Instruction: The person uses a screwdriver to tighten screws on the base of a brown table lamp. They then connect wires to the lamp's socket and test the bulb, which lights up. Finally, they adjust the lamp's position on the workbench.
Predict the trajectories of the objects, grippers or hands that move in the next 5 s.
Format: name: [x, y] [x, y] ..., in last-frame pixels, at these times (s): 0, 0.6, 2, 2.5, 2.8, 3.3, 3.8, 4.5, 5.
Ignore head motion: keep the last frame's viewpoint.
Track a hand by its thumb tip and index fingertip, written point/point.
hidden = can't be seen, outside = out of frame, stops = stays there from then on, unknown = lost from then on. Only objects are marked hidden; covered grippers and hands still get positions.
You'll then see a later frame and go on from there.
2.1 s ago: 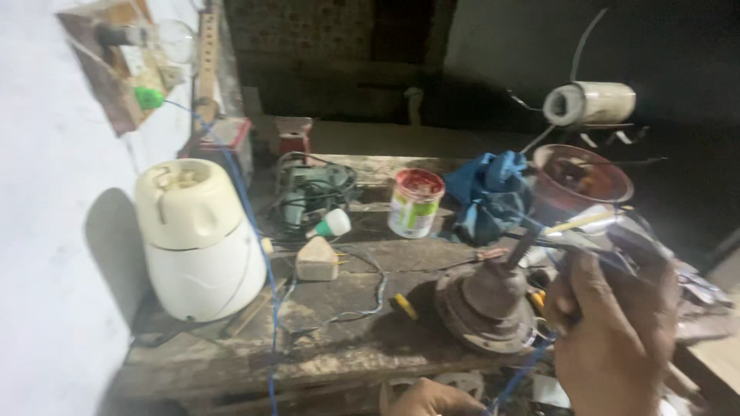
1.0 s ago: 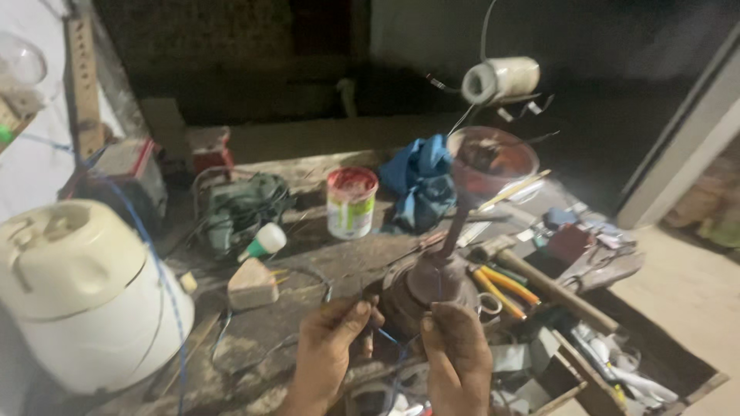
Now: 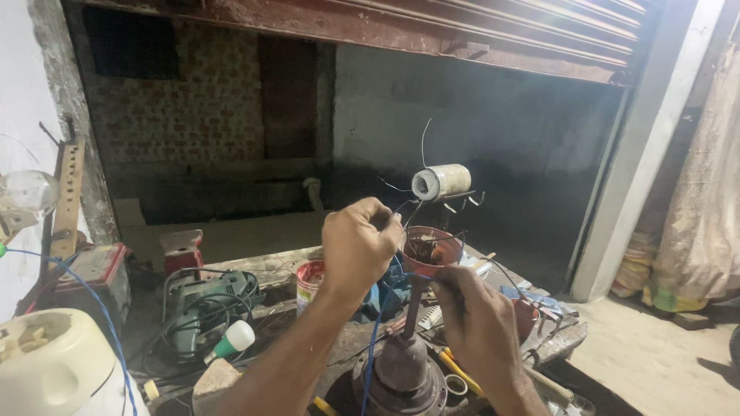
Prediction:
blue electrical wire: [384, 289] [377, 305] [357, 362] [358, 385] [356, 387] outside outside outside outside
left hand: [397, 217]/[394, 225] [403, 215]/[395, 223] [362, 306]/[362, 310] [363, 321]/[366, 320] [368, 333]/[375, 324] [387, 344]/[396, 340] [395, 353]/[403, 358] [394, 367]/[400, 370] [402, 392]/[397, 383]
right hand: [437, 286]/[441, 273] [435, 283]/[438, 272] [397, 357]/[388, 339] [388, 363]/[382, 347] [385, 369]/[379, 354] [384, 383]/[381, 371] [388, 391]/[385, 381] [406, 395]/[403, 375] [425, 390]/[415, 370]

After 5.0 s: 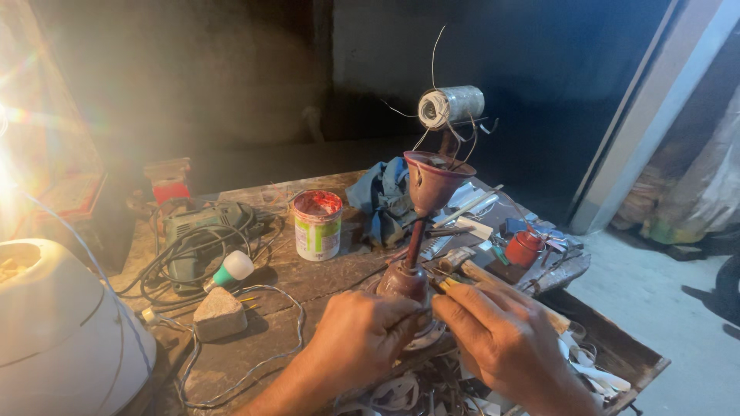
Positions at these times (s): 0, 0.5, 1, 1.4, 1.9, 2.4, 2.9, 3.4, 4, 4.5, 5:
blue electrical wire: [376, 387] [412, 373] [298, 325] [297, 309] [298, 296] [332, 290] stops
left hand: [424, 323]/[417, 313] [430, 339]/[427, 323] [275, 219]/[286, 224] [277, 292]/[246, 269] [306, 366]/[306, 324] [423, 320]/[395, 250] [431, 267]/[404, 226] [410, 273]/[385, 265] [388, 266]/[388, 269] [400, 307]/[394, 294] [412, 311]/[411, 294]
right hand: [449, 321]/[439, 301] [457, 326]/[455, 311] [306, 406]/[313, 383] [309, 330]/[312, 330] [322, 318]/[321, 300] [414, 346]/[419, 330] [434, 361]/[435, 349] [450, 341]/[452, 331] [458, 326]/[462, 318] [431, 301]/[431, 288] [428, 306]/[422, 290]

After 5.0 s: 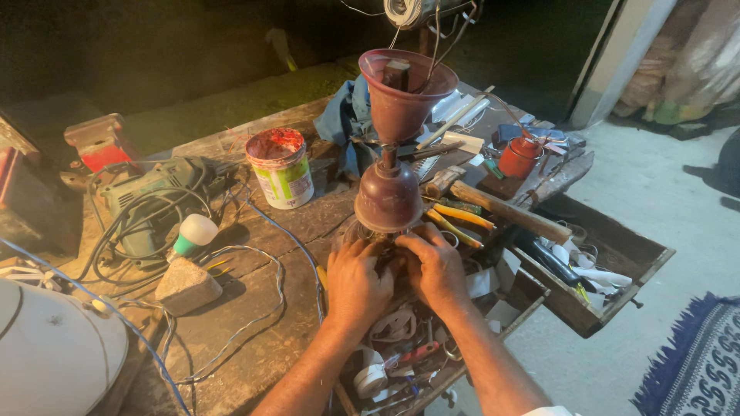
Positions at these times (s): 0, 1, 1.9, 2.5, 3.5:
left hand: [390, 262]/[387, 243] [374, 258]/[380, 238] [375, 259]/[376, 247] [375, 262]/[384, 250] [368, 267]/[371, 264]
right hand: [409, 253]/[399, 238] [399, 252]/[392, 234] [398, 257]/[391, 242] [397, 260]/[391, 244] [400, 259]/[383, 242]

